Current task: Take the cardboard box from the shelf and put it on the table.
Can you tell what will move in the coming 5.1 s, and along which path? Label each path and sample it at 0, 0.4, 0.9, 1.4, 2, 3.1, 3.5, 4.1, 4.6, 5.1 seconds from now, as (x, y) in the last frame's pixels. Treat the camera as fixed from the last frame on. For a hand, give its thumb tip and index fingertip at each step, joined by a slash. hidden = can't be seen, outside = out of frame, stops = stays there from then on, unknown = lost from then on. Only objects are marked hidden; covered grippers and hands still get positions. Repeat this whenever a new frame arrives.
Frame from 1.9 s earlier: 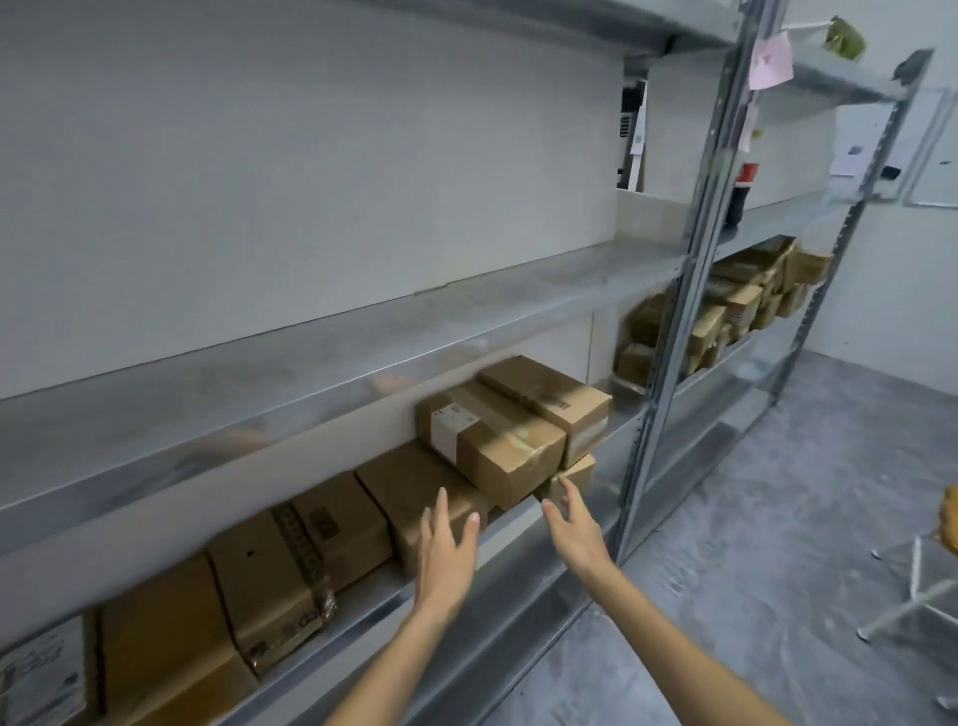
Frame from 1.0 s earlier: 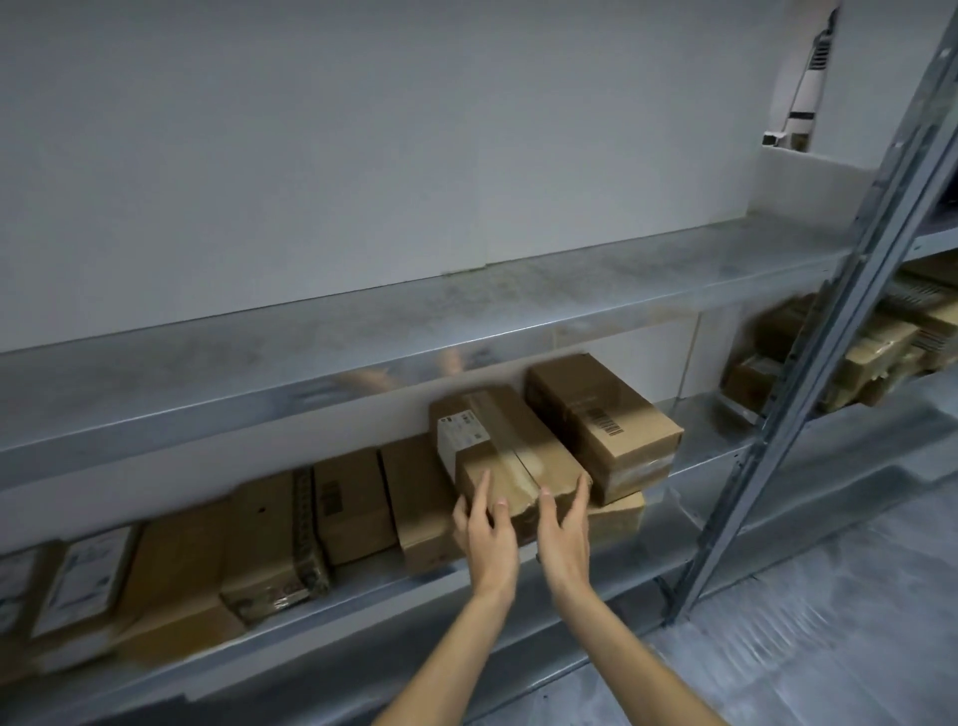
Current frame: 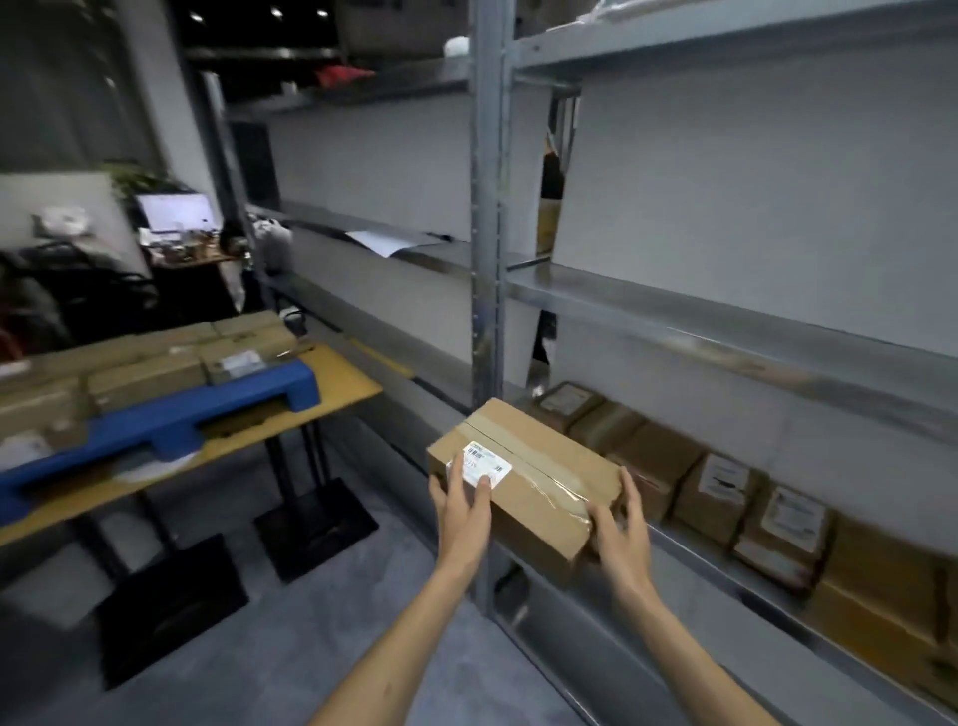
taped cardboard box with white label folded over its edge: (527, 482) (330, 456) (213, 413) (166, 399) (140, 403) (144, 408) (142, 402) stops
left hand: (482, 475)/(456, 447) (251, 450)/(238, 433) (135, 413)/(132, 403) (111, 403)/(92, 400) (90, 407)/(74, 408) (106, 410)/(80, 410) (111, 408)/(84, 404) (171, 371)/(157, 358) (373, 388)/(382, 364) (616, 563)/(630, 510)
right hand: (590, 501)/(619, 465) (386, 439)/(397, 410) (266, 383)/(246, 377) (208, 373)/(204, 358) (175, 375)/(174, 369) (183, 376)/(179, 373) (179, 363)/(192, 360) (260, 364)/(283, 356) (434, 413)/(469, 405) outside

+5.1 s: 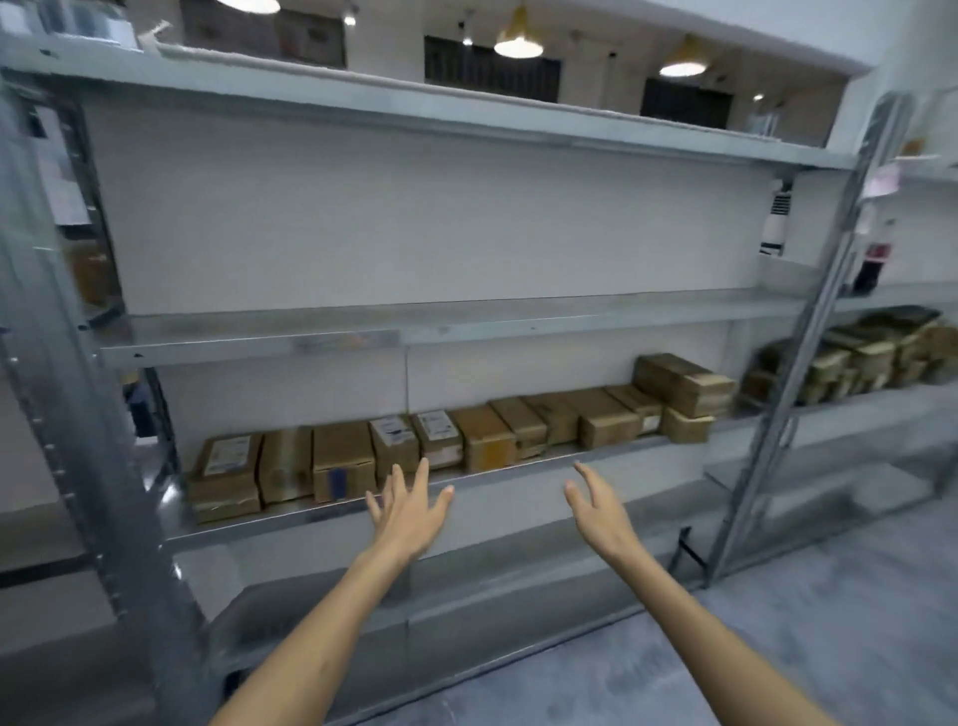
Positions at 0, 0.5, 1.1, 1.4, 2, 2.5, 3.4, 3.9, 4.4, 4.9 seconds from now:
cardboard box with printed barcode: (684, 385) (684, 385) (684, 385) (684, 385) (684, 385) (685, 385) (676, 390) (616, 459) (539, 627) outside
left hand: (449, 485)/(422, 457) (610, 441)/(587, 422) (678, 408)/(659, 395) (696, 392)/(673, 383) (705, 378)/(683, 375) (699, 374)/(676, 372) (689, 386)/(672, 373) (632, 470)/(614, 452) (571, 680)/(526, 674) outside
right hand: (567, 483)/(575, 462) (700, 453)/(709, 441) (739, 412)/(748, 407) (748, 391)/(752, 385) (746, 377)/(744, 368) (716, 375)/(710, 370) (701, 377)/(692, 365) (642, 436)/(623, 418) (564, 581)/(536, 556) (296, 720)/(231, 712)

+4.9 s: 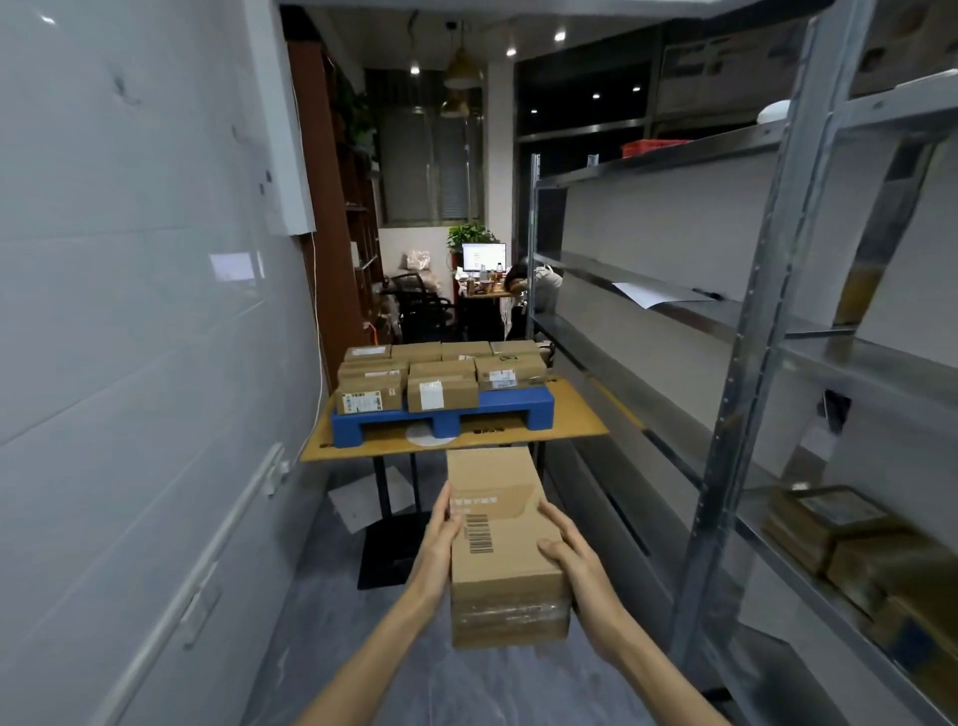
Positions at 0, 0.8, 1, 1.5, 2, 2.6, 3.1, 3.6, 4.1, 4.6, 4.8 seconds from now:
cardboard box with printed barcode: (503, 545) (512, 437) (510, 417) (523, 386) (518, 391) stops
left hand: (462, 507)/(452, 478) (460, 393)/(457, 383) (465, 378)/(454, 368) (496, 370)/(482, 364) (506, 378)/(490, 374) (502, 377)/(486, 373) (512, 373)/(493, 374) (615, 387)/(604, 380) (742, 448)/(745, 437) (802, 497)/(804, 487) (810, 502)/(817, 499)
right hand: (538, 540)/(536, 503) (541, 391)/(539, 385) (549, 373)/(556, 366) (550, 368)/(555, 359) (543, 370)/(545, 364) (537, 369)/(541, 364) (555, 364)/(564, 360) (636, 395)/(654, 390) (746, 463)/(765, 457) (819, 514)/(849, 519) (825, 518)/(854, 516)

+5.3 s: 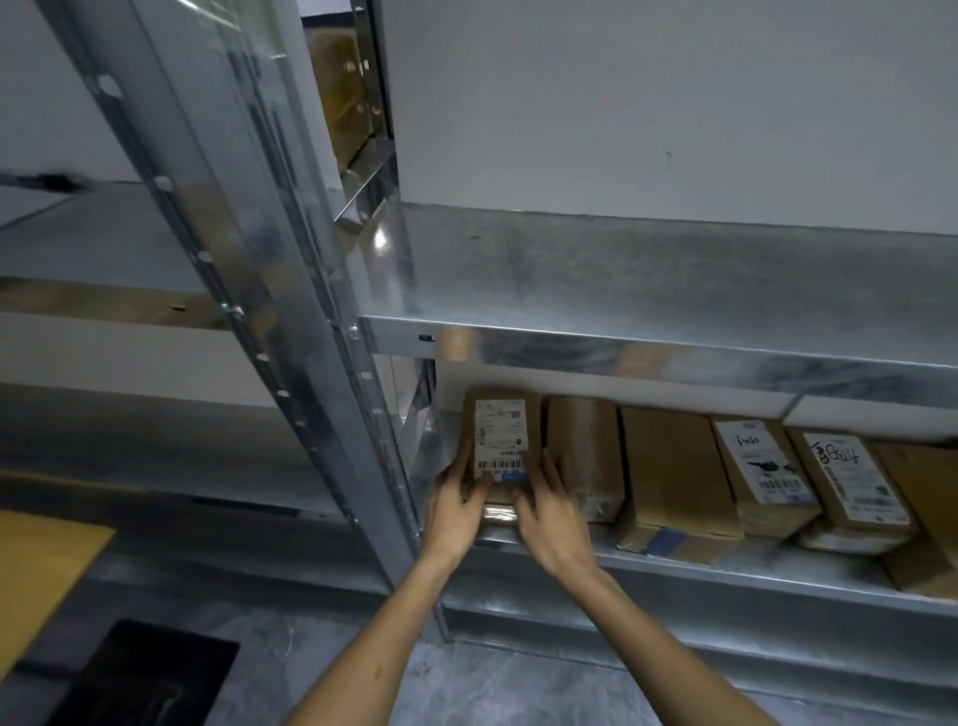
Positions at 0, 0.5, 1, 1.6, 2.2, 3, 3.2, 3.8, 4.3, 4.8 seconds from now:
small cardboard box with white and blue shipping label: (500, 449) (500, 502) (451, 660) outside hidden hidden hidden hidden hidden hidden
left hand: (487, 473)/(474, 436) (485, 541)/(463, 500) outside/(379, 722) outside unknown
right hand: (518, 490)/(525, 448) (522, 545)/(529, 505) outside/(488, 681) outside unknown

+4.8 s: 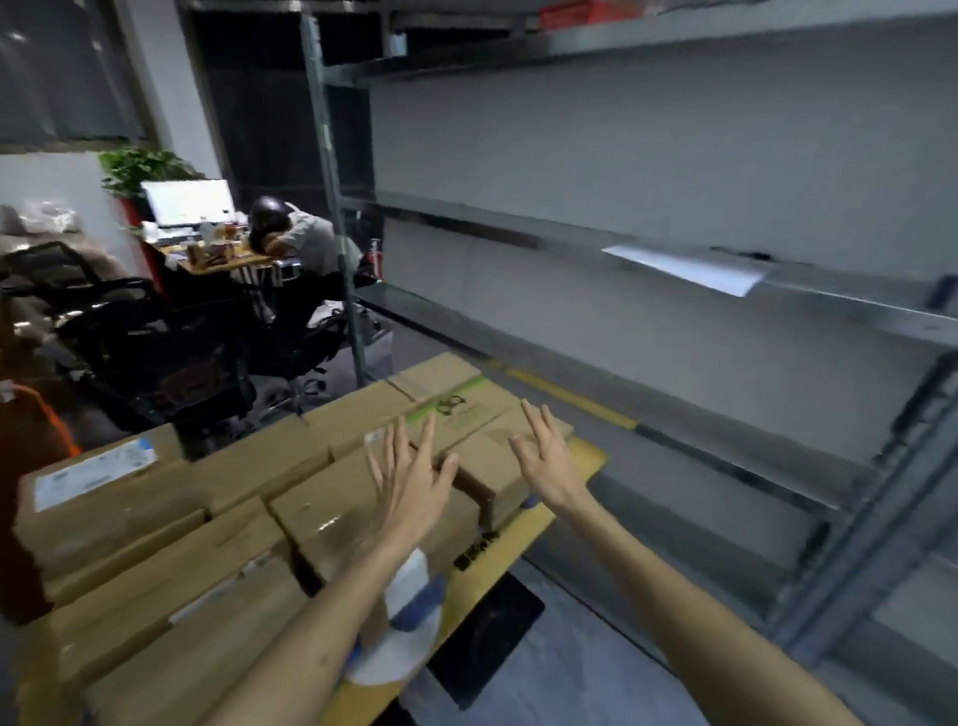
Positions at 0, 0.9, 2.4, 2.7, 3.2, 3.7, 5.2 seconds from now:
narrow cardboard box with shiny clear tape: outside outside outside outside outside outside (313, 427)
left hand: (451, 451)/(427, 410) outside outside outside outside outside (281, 437)/(246, 432)
right hand: (511, 429)/(524, 398) outside outside outside outside outside (344, 419)/(347, 396)

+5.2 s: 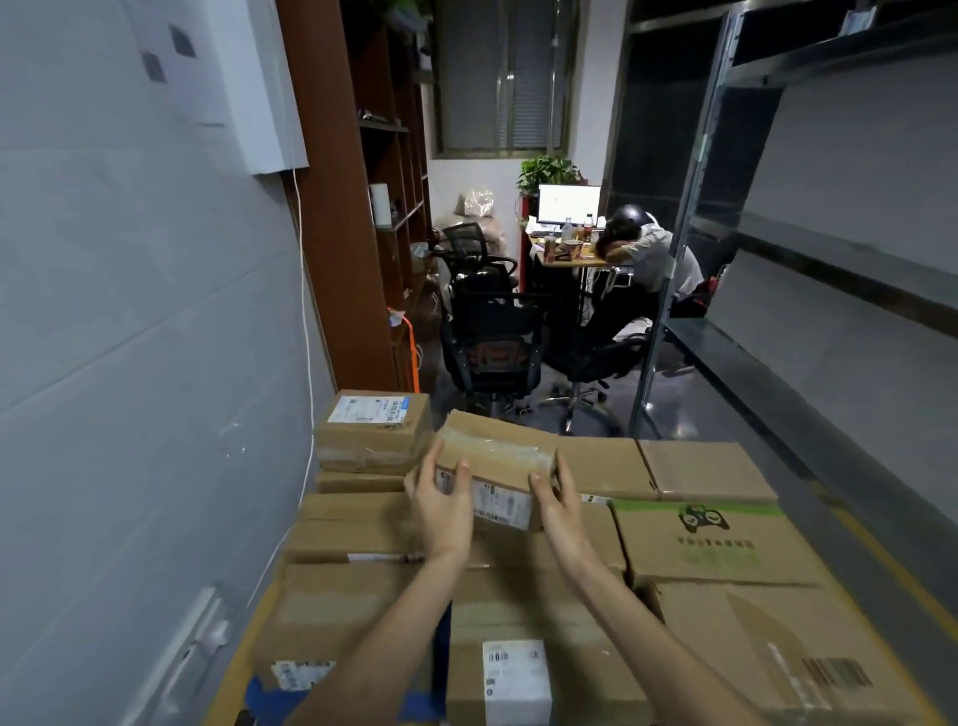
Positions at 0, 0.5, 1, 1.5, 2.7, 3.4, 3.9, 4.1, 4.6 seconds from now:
narrow cardboard box with shiny clear tape: (495, 467) (492, 433) (489, 427) (468, 438) hidden hidden hidden hidden hidden
left hand: (466, 460)/(444, 439) (475, 440)/(447, 421) (474, 441)/(442, 419) (517, 495)/(492, 461) unknown
right hand: (531, 475)/(554, 448) (525, 427)/(536, 412) (520, 418)/(537, 408) (567, 503)/(606, 481) unknown

